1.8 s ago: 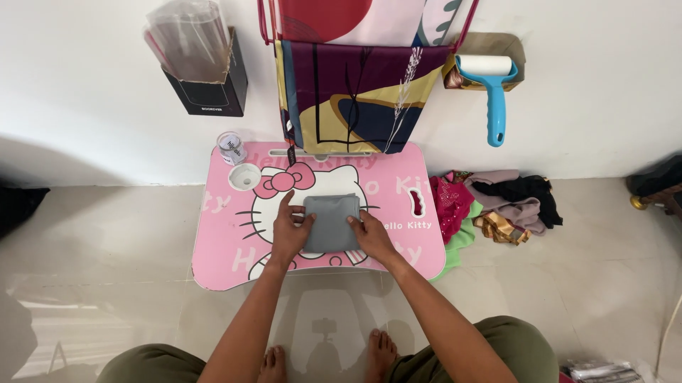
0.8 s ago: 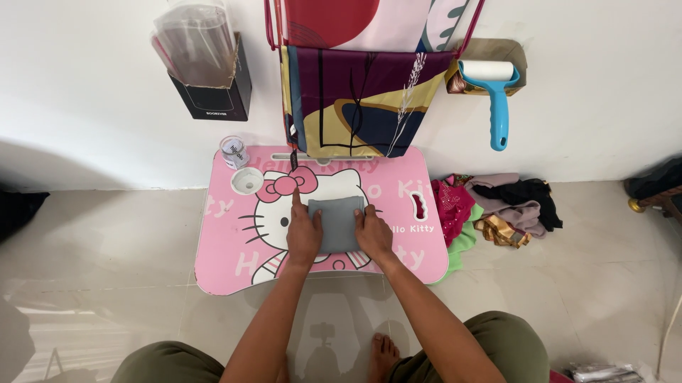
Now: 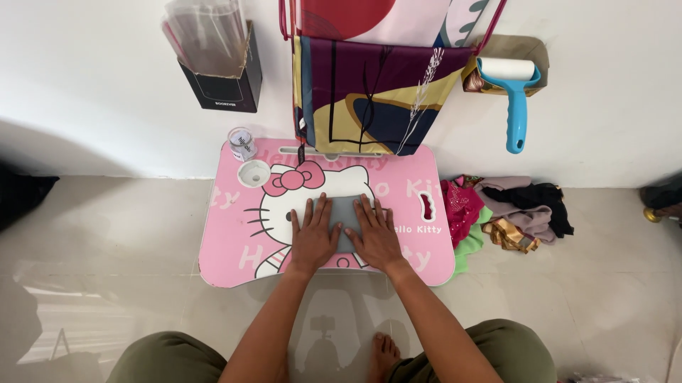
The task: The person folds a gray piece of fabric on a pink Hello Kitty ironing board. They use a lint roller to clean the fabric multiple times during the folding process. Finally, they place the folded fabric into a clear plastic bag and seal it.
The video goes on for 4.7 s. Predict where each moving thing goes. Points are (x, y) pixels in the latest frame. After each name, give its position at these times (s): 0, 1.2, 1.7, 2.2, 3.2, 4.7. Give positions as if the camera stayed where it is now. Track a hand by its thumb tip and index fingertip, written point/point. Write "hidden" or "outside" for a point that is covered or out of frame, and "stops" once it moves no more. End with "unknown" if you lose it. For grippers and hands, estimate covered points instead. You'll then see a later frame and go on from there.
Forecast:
left hand: (339, 223)/(330, 200) (304, 214)/(291, 198) (293, 209)/(290, 211) (239, 153)/(240, 148) (228, 138)/(231, 133) (325, 223)/(324, 206)
right hand: (348, 229)/(355, 203) (360, 200)/(364, 202) (228, 268)/(235, 267) (354, 195)/(351, 187) (381, 191)/(376, 186) (352, 212)/(356, 204)

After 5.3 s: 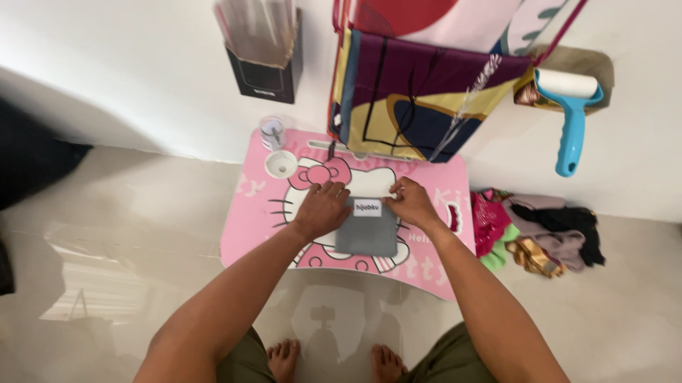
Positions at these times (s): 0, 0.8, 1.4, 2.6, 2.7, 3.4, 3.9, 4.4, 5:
clear plastic bag: hidden hidden hidden outside outside (361, 110) (349, 188) (345, 174) (334, 190)
left hand: (349, 208)/(346, 190) outside outside outside outside (329, 137)/(332, 139) (328, 177)/(327, 165) (339, 177)/(338, 176) (327, 165)/(327, 163)
right hand: (385, 201)/(391, 194) (409, 184)/(412, 181) (407, 190)/(407, 183) (407, 194)/(406, 187) (407, 195)/(406, 187) (427, 153)/(386, 143) (375, 177)/(372, 169) (371, 189)/(385, 151) (365, 215)/(362, 183)

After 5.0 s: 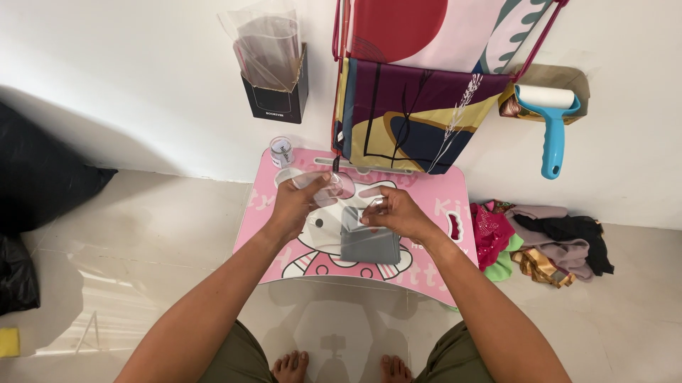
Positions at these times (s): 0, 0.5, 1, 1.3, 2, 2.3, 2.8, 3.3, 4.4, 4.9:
clear plastic bag: (336, 200) (327, 196) (327, 192) (329, 198) (326, 192) (327, 191) (324, 194) (330, 193) (320, 209) (306, 224)
left hand: (329, 176)/(329, 176) (312, 165)/(312, 166) (318, 168)/(315, 168) (329, 175)/(326, 178) (319, 172)/(318, 176) (311, 167)/(312, 173) (299, 158)/(298, 161) (301, 161)/(304, 162) (299, 198)/(290, 186) (289, 219)/(263, 193)
right hand: (365, 223)/(362, 194) (362, 229)/(357, 213) (361, 220)/(359, 208) (360, 210)/(360, 200) (362, 209)/(363, 199) (362, 213)/(363, 204) (362, 219)/(361, 212) (363, 210)/(367, 215) (387, 206)/(384, 193) (376, 215)/(373, 201)

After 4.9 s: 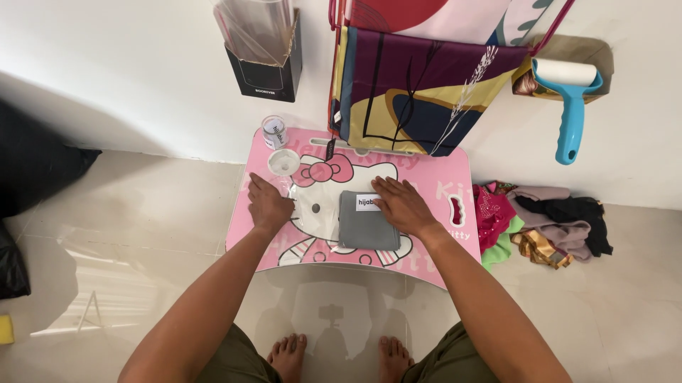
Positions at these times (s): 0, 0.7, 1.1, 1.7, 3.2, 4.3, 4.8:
left hand: (284, 202)/(255, 175) (362, 242)/(359, 219) (363, 240)/(361, 219) (362, 240)/(364, 220) (378, 259)/(381, 235) (364, 255)/(359, 240) (359, 238)/(355, 235)
right hand: (376, 199)/(373, 184) (372, 204)/(374, 192) (371, 210)/(373, 197) (373, 212)/(375, 202) (380, 226)/(378, 213) (379, 240)/(370, 222) (383, 247)/(369, 223)

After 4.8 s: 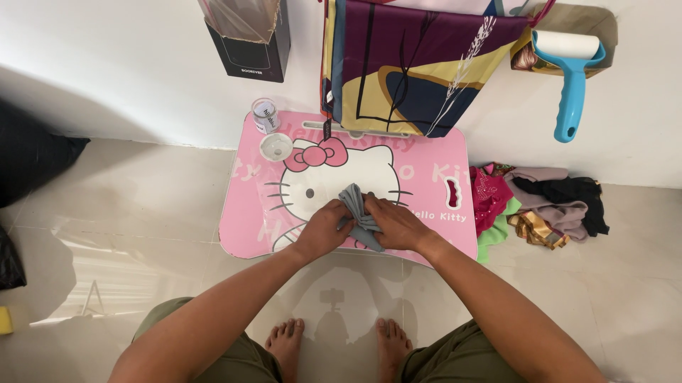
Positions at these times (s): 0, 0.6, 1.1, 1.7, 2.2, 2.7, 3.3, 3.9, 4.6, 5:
folded gray fabric: (361, 217) (355, 215) (351, 215) (351, 221) (349, 220) (353, 218) (392, 174) (402, 180) (421, 175) (412, 166)
clear plastic bag: (295, 196) (295, 196) (295, 196) (295, 196) (295, 196) (284, 196) (298, 158) (319, 127) (326, 119) (331, 116)
left hand: (355, 224)/(352, 220) (348, 233)/(350, 224) (331, 220)/(329, 212) (331, 222)/(347, 207) (336, 212)/(333, 193) (274, 201)/(228, 188) (285, 141)/(271, 131) (324, 119)/(323, 115) (329, 102)/(335, 112) (315, 106)/(325, 112)
right hand: (381, 231)/(366, 208) (357, 237)/(356, 195) (359, 236)/(350, 207) (356, 241)/(354, 204) (351, 242)/(345, 212) (372, 233)/(358, 207) (402, 165)/(392, 136) (415, 173)/(402, 148) (432, 167)/(421, 144) (424, 158)/(413, 135)

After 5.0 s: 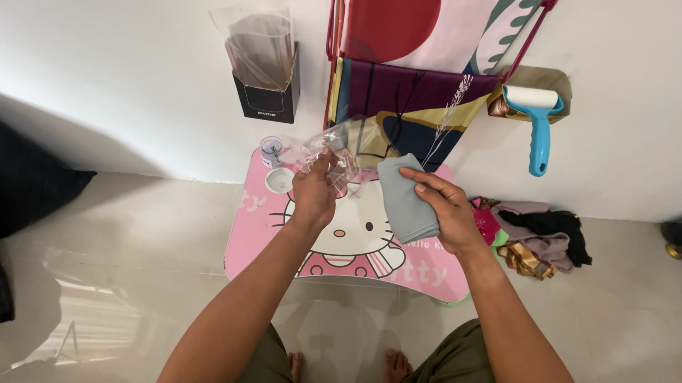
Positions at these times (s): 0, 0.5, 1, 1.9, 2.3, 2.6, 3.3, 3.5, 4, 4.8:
folded gray fabric: (407, 198) (412, 201) (416, 207) (406, 212) (402, 216) (402, 216) (391, 196) (391, 200) (388, 195) (370, 182)
clear plastic bag: (343, 155) (352, 159) (344, 171) (377, 177) (378, 181) (376, 182) (376, 179) (373, 176) (377, 181) (357, 177)
left hand: (326, 148)/(333, 153) (331, 154)/(337, 156) (340, 159)/(336, 158) (387, 189)/(378, 174) (391, 193)/(380, 178) (389, 191)/(380, 179) (394, 187)/(380, 175) (385, 176)/(375, 169) (394, 195)/(382, 189) (371, 175)/(374, 177)
right hand: (417, 191)/(407, 173) (420, 192)/(410, 175) (427, 194)/(412, 178) (413, 204)/(405, 191) (405, 207)/(406, 191) (404, 206)/(410, 187) (397, 208)/(416, 183) (398, 206)/(413, 185) (391, 204)/(418, 180) (384, 209)/(427, 159)

